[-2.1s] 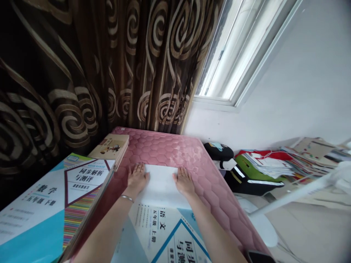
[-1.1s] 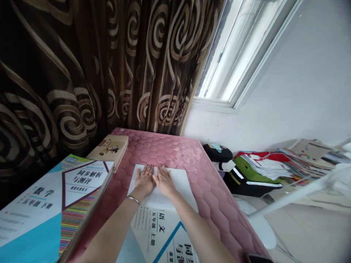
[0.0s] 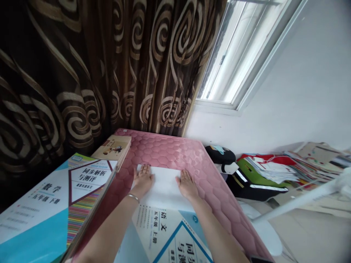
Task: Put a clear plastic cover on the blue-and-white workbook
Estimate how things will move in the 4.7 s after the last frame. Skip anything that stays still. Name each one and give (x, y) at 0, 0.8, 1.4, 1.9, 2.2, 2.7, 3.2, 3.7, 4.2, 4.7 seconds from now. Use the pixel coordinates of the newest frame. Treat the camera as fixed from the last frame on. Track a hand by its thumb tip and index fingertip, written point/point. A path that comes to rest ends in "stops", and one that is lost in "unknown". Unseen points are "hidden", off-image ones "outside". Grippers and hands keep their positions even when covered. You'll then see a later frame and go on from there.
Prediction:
Chinese language workbook: (162, 216) (162, 217) (163, 216) (161, 217) (162, 214) (163, 209) stops
left hand: (153, 175)/(150, 166) (149, 174)/(146, 165) (162, 177)/(159, 167) (153, 192)/(153, 183) stops
right hand: (177, 177)/(182, 171) (174, 176)/(179, 170) (176, 177)/(180, 171) (176, 178)/(181, 171) (159, 177)/(164, 176) (137, 164)/(143, 166) (135, 177)/(142, 174) (138, 168)/(141, 169) (137, 169)/(142, 170) (145, 177)/(145, 170)

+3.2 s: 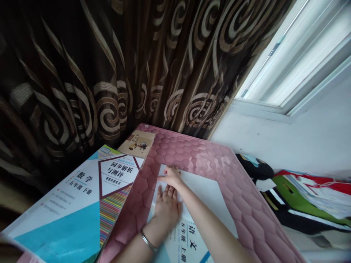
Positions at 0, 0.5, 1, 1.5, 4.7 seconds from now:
Chinese language workbook: (189, 218) (189, 217) (190, 216) (188, 217) (184, 223)
left hand: (181, 201)/(176, 189) (181, 202)/(177, 189) (181, 201)/(177, 188) (181, 200)/(178, 188) (226, 214)/(217, 194)
right hand: (158, 176)/(164, 174) (161, 167)/(164, 168) (159, 167)/(164, 170) (169, 179)/(167, 171) (215, 184)/(218, 190)

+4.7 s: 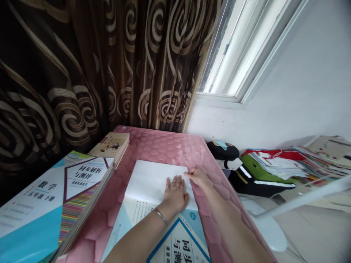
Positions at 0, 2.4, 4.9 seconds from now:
Chinese language workbook: (158, 212) (156, 204) (164, 215)
clear plastic book cover: (159, 191) (151, 201) (164, 215)
left hand: (189, 194)/(184, 180) (111, 181)/(109, 185) (166, 209)/(162, 191)
right hand: (184, 171)/(188, 176) (189, 171)/(188, 171) (180, 187)/(175, 188)

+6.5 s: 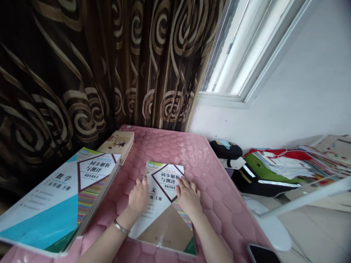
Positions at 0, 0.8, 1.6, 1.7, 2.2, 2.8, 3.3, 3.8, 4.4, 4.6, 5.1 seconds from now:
Chinese language workbook: (165, 205) (163, 204) (164, 207) (164, 206) (166, 207) (163, 206) (163, 204) (163, 205) (162, 209) (165, 202) (166, 196)
clear plastic book cover: (165, 205) (163, 204) (164, 207) (164, 206) (166, 207) (163, 206) (163, 204) (163, 205) (162, 209) (165, 202) (166, 196)
right hand: (177, 186)/(177, 178) (176, 184)/(179, 174) (180, 187)/(180, 178) (180, 187)/(180, 178) (181, 188)/(181, 178) (181, 188)/(181, 178) (186, 222)/(183, 212) (186, 231)/(191, 249) (187, 233)/(190, 249) (190, 221)/(196, 235) (193, 217)/(195, 227)

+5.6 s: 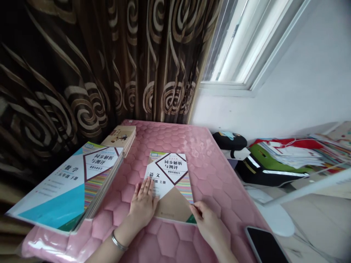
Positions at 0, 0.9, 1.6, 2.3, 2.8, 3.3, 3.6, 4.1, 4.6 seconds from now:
Chinese language workbook: (168, 186) (168, 185) (166, 185) (168, 185) (169, 184) (182, 152) (166, 181) (167, 189) (165, 189)
clear plastic book cover: (168, 186) (168, 185) (166, 185) (166, 186) (166, 184) (180, 152) (163, 182) (164, 189) (163, 189)
left hand: (155, 196)/(153, 181) (163, 161)/(159, 153) (162, 161)/(159, 154) (152, 195)/(152, 180) (153, 195)/(152, 180) (141, 185)/(141, 174) (126, 181)/(128, 172) (129, 180)/(134, 174) (137, 169)/(142, 165)
right hand: (193, 204)/(194, 213) (175, 176)/(175, 170) (164, 188)/(166, 176) (173, 188)/(176, 177) unknown

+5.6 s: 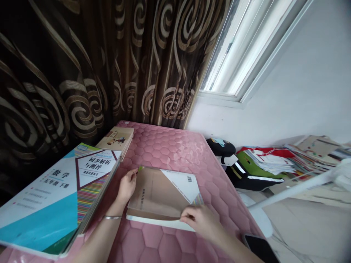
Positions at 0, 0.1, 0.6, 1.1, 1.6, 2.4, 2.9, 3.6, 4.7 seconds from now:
Chinese language workbook: (165, 197) (165, 197) (168, 200) (165, 201) (166, 198) (164, 198) (166, 199) (169, 199) (166, 209)
clear plastic book cover: (165, 194) (165, 192) (166, 151) (165, 154) (170, 156) stops
left hand: (135, 174)/(138, 170) (134, 173)/(138, 170) (139, 178)/(143, 171) (139, 179)/(143, 171) (139, 178)/(143, 171) (138, 172)/(142, 172) (143, 174)/(139, 181) (173, 232)/(174, 215) (176, 248)/(173, 249)
right hand: (183, 216)/(182, 222) (183, 213)/(184, 219) (180, 136)/(180, 137) (169, 149)/(169, 145) (166, 209)/(161, 188) (171, 208)/(169, 216) (171, 179)/(169, 176) (165, 187)/(161, 175) (156, 179)/(153, 170)

